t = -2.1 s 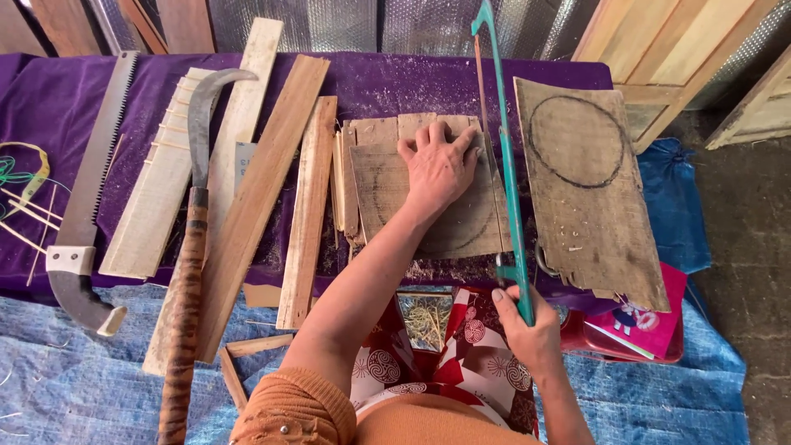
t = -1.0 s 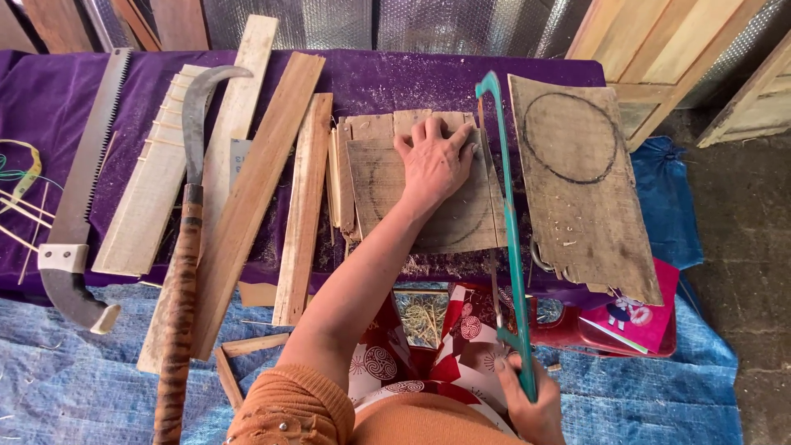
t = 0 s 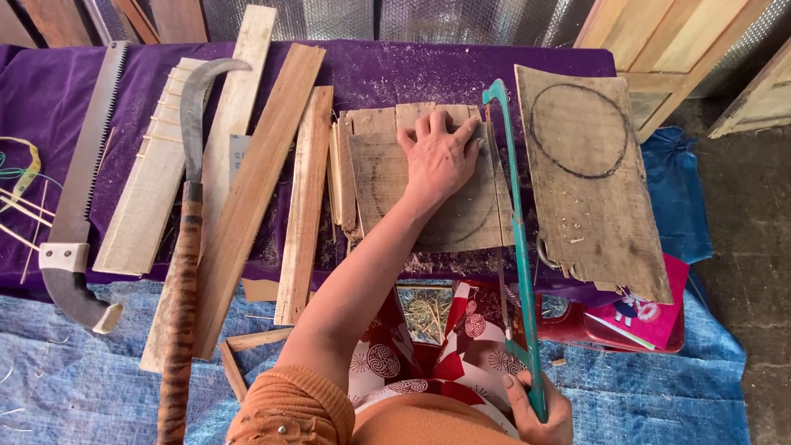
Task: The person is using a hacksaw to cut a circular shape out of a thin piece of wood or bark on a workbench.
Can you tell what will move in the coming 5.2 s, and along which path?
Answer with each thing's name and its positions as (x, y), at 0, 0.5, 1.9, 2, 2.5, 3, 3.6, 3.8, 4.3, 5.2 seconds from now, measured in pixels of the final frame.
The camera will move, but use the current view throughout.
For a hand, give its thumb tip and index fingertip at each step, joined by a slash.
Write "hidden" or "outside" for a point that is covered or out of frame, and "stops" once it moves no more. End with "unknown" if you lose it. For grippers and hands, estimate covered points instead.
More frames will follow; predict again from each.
teal hacksaw: (519, 247) (506, 157) (515, 227) (512, 188) (513, 208) (505, 142) (515, 221) (504, 142) (519, 241) (515, 228)
right hand: (510, 381)/(513, 390) (494, 290)/(498, 299) (502, 365)/(511, 384) (502, 328)/(501, 341) (500, 344)/(499, 358) (493, 271)/(500, 286) (506, 367)/(505, 378) (497, 276)/(500, 288) (503, 379)/(509, 387) (496, 371)/(500, 380)

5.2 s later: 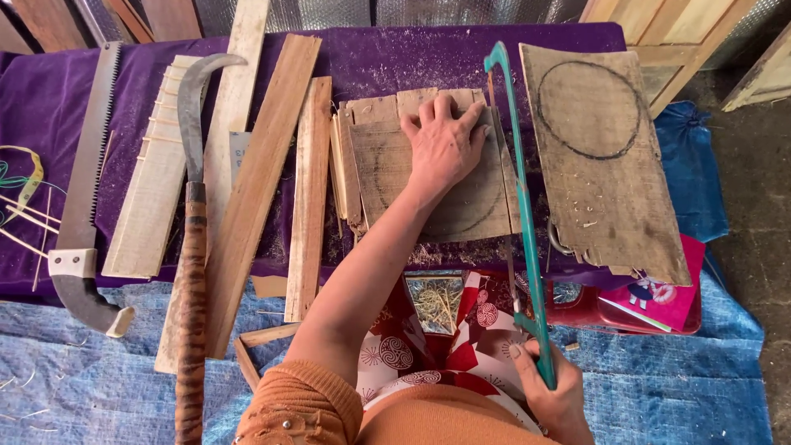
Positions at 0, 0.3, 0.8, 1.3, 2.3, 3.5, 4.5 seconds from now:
teal hacksaw: (525, 210) (509, 121) (530, 213) (514, 155) (523, 214) (510, 123) (521, 182)
right hand: (513, 357)/(517, 365) (507, 251)/(513, 268) (520, 361)/(525, 378) (505, 298)/(510, 311) (516, 353)/(522, 363) (503, 259)/(509, 272) (516, 327)/(516, 331)

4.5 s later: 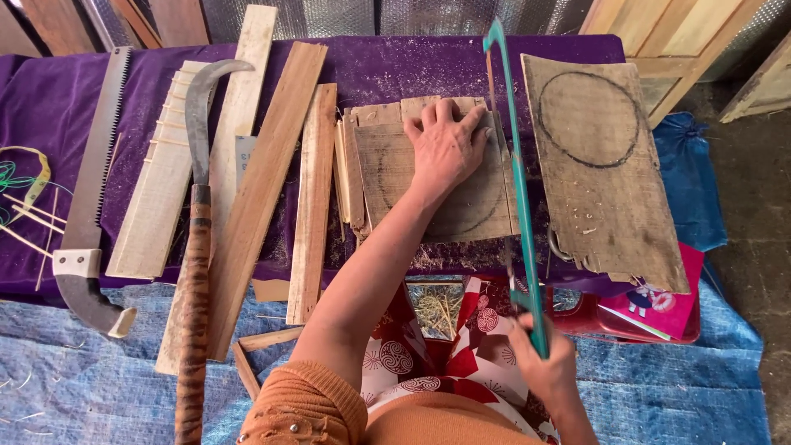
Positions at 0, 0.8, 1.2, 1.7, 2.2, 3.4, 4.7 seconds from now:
teal hacksaw: (520, 188) (521, 198) (513, 151) (523, 221) (512, 138) (518, 193) (523, 218)
right hand: (514, 331)/(514, 335) (514, 341)/(514, 347) (507, 288)/(509, 303) (515, 362)/(518, 370) (504, 270)/(507, 286) (515, 332)/(514, 345) (516, 352)/(524, 367)

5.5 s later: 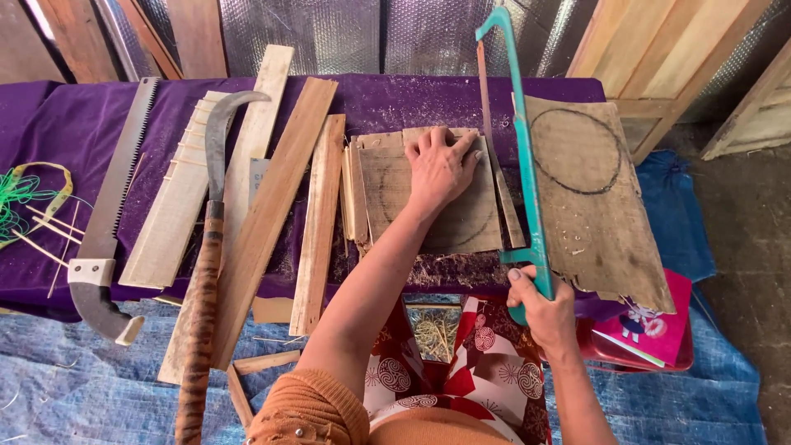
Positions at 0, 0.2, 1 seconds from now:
teal hacksaw: (525, 167) (545, 183) (709, 237)
left hand: (476, 159)/(472, 139) (475, 159)/(471, 138) (507, 269)/(514, 262)
right hand: (514, 271)/(512, 283) (537, 270)/(538, 287) (651, 394)/(639, 415)

